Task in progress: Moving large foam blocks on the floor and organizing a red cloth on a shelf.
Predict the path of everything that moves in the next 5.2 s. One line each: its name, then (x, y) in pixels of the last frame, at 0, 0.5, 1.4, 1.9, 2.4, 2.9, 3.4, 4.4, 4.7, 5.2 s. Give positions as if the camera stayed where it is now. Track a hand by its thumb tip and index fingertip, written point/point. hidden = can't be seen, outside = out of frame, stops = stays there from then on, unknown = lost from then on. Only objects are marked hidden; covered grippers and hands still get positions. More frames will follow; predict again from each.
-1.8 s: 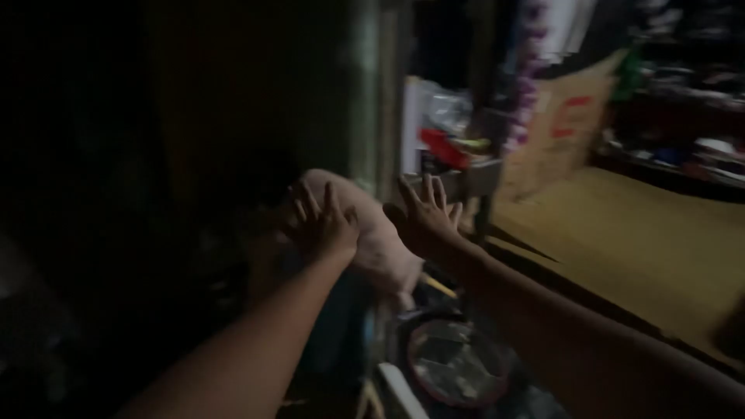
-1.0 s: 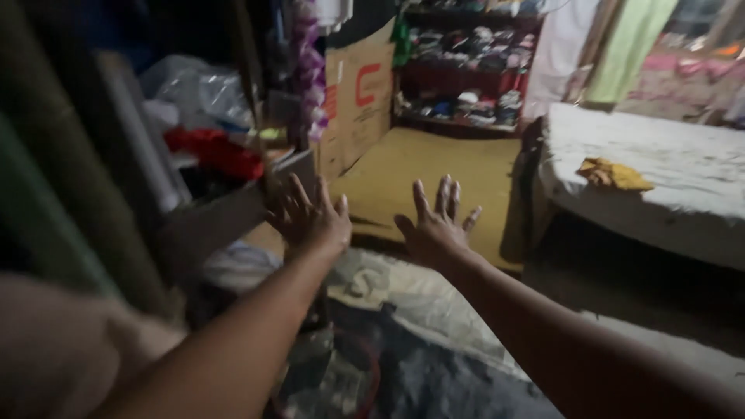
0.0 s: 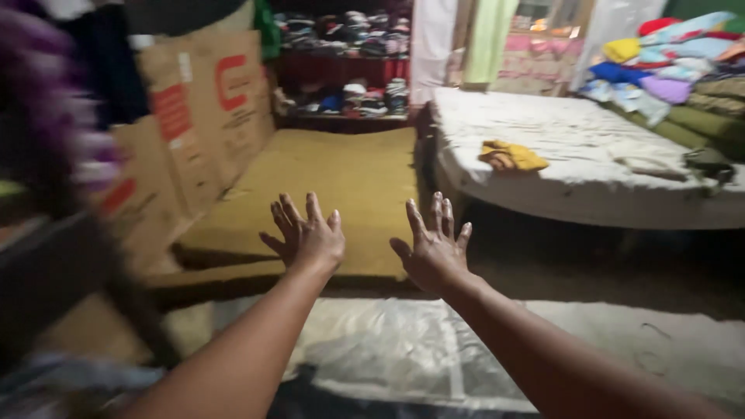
large mustard-yellow foam mattress: (326, 198) (326, 198) (326, 198) (326, 198) (326, 198) (326, 198) (326, 198) (326, 198) (326, 198) (338, 218)
left hand: (335, 217)/(306, 193) (437, 186)/(415, 168) (447, 157)/(432, 145) (425, 140)/(408, 127) (398, 153)/(383, 137) (394, 149)/(379, 135) (402, 163)/(389, 152) (398, 275)/(387, 262) (399, 278)/(389, 265) (386, 244)/(376, 238)
right hand: (392, 241)/(411, 200) (479, 204)/(499, 175) (470, 157)/(482, 139) (449, 145)/(456, 125) (426, 150)/(432, 130) (428, 153)/(435, 134) (428, 172)/(433, 155) (413, 274)/(406, 261) (423, 291)/(406, 267) (418, 238)/(410, 237)

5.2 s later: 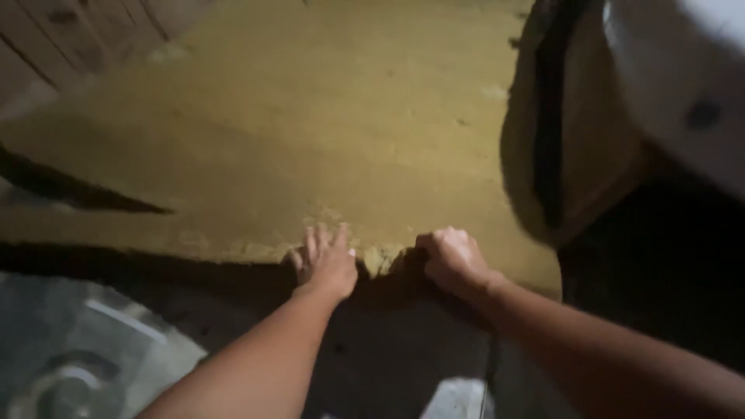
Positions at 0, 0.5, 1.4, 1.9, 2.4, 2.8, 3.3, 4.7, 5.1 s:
large mustard-yellow foam mattress: (309, 134) outside outside outside outside outside outside outside outside
left hand: (349, 251)/(334, 223) (295, 69)/outside outside outside outside outside outside outside outside
right hand: (434, 263)/(418, 249) outside outside outside outside outside outside outside outside

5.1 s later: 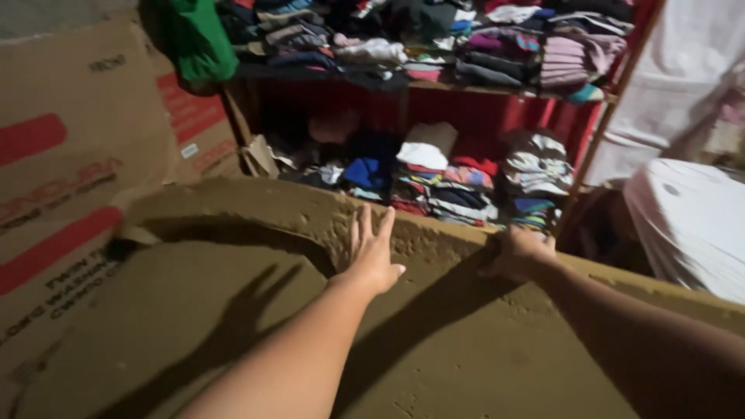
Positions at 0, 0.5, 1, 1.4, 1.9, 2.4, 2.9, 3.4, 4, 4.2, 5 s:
large mustard-yellow foam mattress: (372, 320) (408, 291) stops
left hand: (401, 273)/(390, 207) (414, 276)/(402, 219) (451, 281)/(439, 226) (439, 285)/(424, 234) (454, 309)/(446, 252) (480, 354)/(473, 292) outside/(538, 374) outside outside outside outside
right hand: (481, 277)/(496, 254) (481, 265)/(482, 225) (518, 285)/(522, 245) (488, 272)/(491, 233) (520, 314)/(533, 266) (556, 396)/(593, 336) outside outside outside outside outside

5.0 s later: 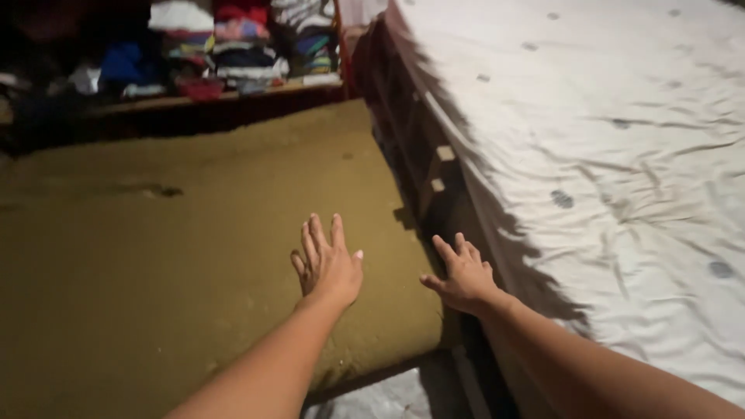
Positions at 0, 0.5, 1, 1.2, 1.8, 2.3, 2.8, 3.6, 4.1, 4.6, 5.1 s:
large mustard-yellow foam mattress: (209, 256) (209, 256) (209, 256) (209, 256) (283, 279) (229, 288) (105, 282) (174, 230) (166, 225) (137, 227) (120, 138)
left hand: (359, 255)/(332, 215) (367, 297)/(347, 267) (383, 297)/(367, 267) (382, 298)/(366, 270) (378, 297)/(363, 271) (374, 265)/(350, 255) (366, 300)/(289, 216) (327, 251)/(315, 219) (321, 226)/(316, 206) (306, 223)/(296, 188) (293, 93)/(268, 68)
right hand: (422, 283)/(436, 238) (411, 307)/(424, 273) (408, 288)/(426, 256) (422, 285)/(446, 265) (427, 281)/(442, 282) (404, 252)/(410, 254) (311, 201)/(324, 202) (384, 189)/(384, 218) (389, 199)/(378, 215) (372, 202)/(357, 215) (343, 70)/(326, 78)

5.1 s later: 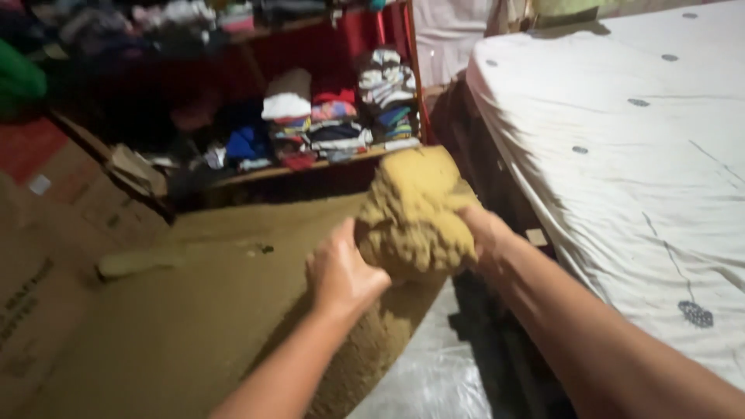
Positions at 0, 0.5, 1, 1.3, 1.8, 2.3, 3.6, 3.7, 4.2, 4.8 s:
large mustard-yellow foam mattress: (244, 297) (422, 235) (529, 270) (578, 268) (411, 288) stops
left hand: (387, 255)/(365, 227) (653, 66)/(616, 12) outside/(662, 179) outside/(695, 184) (627, 251)/(584, 220) (414, 353)/(378, 319) outside outside outside outside
right hand: (433, 201)/(416, 205) (658, 4)/outside (729, 164)/(711, 177) outside (694, 170)/outside (522, 334)/(549, 266) outside outside outside (61, 287)/(89, 239)

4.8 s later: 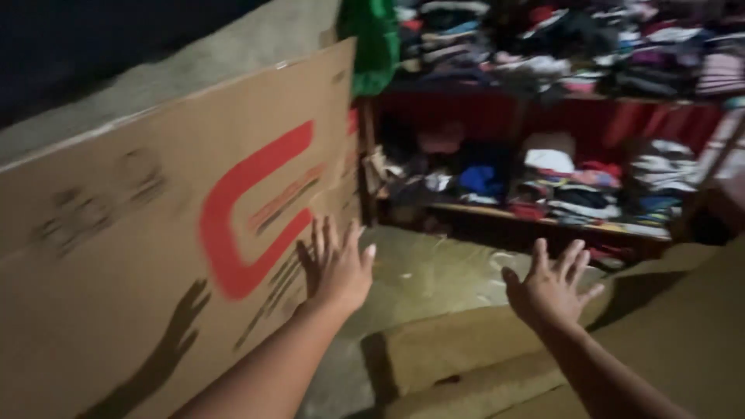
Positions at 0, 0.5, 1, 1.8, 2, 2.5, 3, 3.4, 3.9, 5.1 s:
large mustard-yellow foam mattress: (605, 355) (605, 355) (605, 355) (605, 355) (605, 355) (605, 355) (605, 355) (605, 355) (605, 355) outside
left hand: (375, 243)/(353, 213) (447, 170)/(441, 149) (505, 161)/(507, 142) (599, 159)/(606, 143) (614, 144)/(623, 131) (655, 145)/(668, 135) (743, 157)/outside outside outside outside
right hand: (505, 266)/(546, 233) (538, 221)/(588, 203) (583, 227)/(643, 220) (635, 192)/(694, 187) (646, 175)/(703, 170) (677, 174)/(733, 173) outside outside outside outside

